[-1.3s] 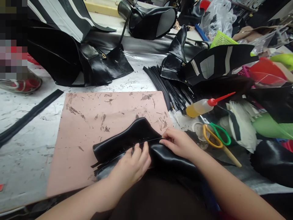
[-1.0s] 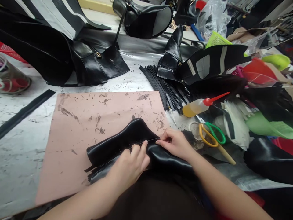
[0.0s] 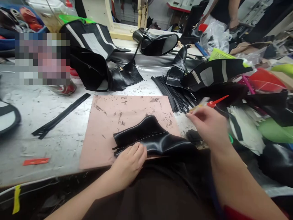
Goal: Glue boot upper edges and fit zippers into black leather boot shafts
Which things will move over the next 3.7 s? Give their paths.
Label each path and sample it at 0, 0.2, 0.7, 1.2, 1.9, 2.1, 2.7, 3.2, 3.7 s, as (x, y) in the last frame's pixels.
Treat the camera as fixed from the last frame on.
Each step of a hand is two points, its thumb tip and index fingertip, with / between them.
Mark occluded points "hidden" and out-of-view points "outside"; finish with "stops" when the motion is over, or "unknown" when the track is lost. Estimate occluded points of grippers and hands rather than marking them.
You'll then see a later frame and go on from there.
thin white and yellow pen: (198, 108) (173, 145) (145, 145) (144, 145) (150, 143) stops
right hand: (187, 116)/(189, 117) (160, 140)/(155, 142) (140, 144)/(138, 147) (139, 144)/(138, 148) (143, 142)/(142, 146) (143, 141)/(142, 145) (142, 142)/(140, 145) (142, 142)/(142, 147) (143, 142)/(142, 147)

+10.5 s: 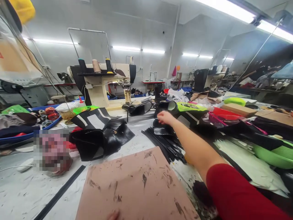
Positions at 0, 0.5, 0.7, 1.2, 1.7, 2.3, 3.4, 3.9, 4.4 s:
black zipper: hidden hidden hidden (193, 163) outside outside hidden outside outside
right hand: (159, 117)/(158, 116) (211, 152)/(210, 151) (224, 151)/(223, 147) (206, 177)/(198, 168) outside outside unknown

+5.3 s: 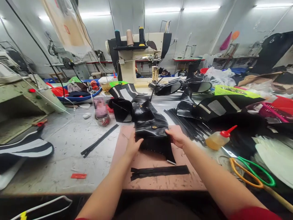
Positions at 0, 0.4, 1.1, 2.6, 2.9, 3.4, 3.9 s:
left hand: (143, 138)/(140, 131) (149, 136)/(146, 129) (150, 143)/(143, 136) (155, 147)/(153, 142) stops

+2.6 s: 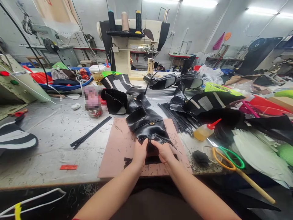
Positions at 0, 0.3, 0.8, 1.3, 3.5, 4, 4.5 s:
black leather boot upper with gold buckle: (148, 126) (149, 127) (148, 126) (148, 125) (142, 135) (141, 137) (141, 137)
left hand: (148, 138)/(146, 134) (148, 138)/(145, 134) (147, 138)/(145, 134) (147, 138)/(146, 134) (116, 177)/(123, 174) (129, 180)/(131, 173) (130, 180)/(132, 167)
right hand: (151, 141)/(152, 135) (151, 140)/(154, 132) (152, 142)/(154, 136) (150, 142)/(151, 134) (145, 147)/(147, 155) (138, 157)/(139, 161) (137, 158)/(138, 165)

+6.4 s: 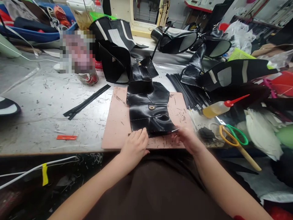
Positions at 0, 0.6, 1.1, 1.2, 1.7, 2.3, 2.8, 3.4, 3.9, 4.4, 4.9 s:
black zipper: (153, 134) (156, 132) (156, 132) (156, 131) (157, 130) (156, 129) (162, 124) (158, 128) (155, 129) (149, 128) (151, 127)
black leather boot upper with gold buckle: (148, 109) (149, 107) (149, 107) (148, 106) (148, 106) (146, 104) (142, 103) (144, 102) (144, 103) (145, 101) (150, 100)
scissors with yellow and green handles: (230, 133) (230, 133) (230, 133) (230, 133) (230, 133) (230, 133) (219, 124) (200, 170) (185, 154) (211, 152) (214, 148)
left hand: (147, 151)/(147, 134) (151, 152)/(152, 139) (160, 152)/(162, 137) (162, 151)/(163, 137) (166, 149)/(166, 135) (169, 146)/(171, 128) (167, 150)/(167, 128) (169, 144)/(168, 128) (169, 144)/(168, 128) (168, 139)/(169, 128) (167, 137)/(171, 125)
right hand: (175, 125)/(169, 128) (170, 124)/(164, 113) (169, 124)/(165, 114) (169, 124)/(166, 115) (171, 124)/(172, 117) (176, 128)/(176, 127) (229, 125)/(225, 117) (189, 160)/(182, 153) (175, 143)/(175, 146) (209, 139)/(196, 145) (209, 150)/(217, 137)

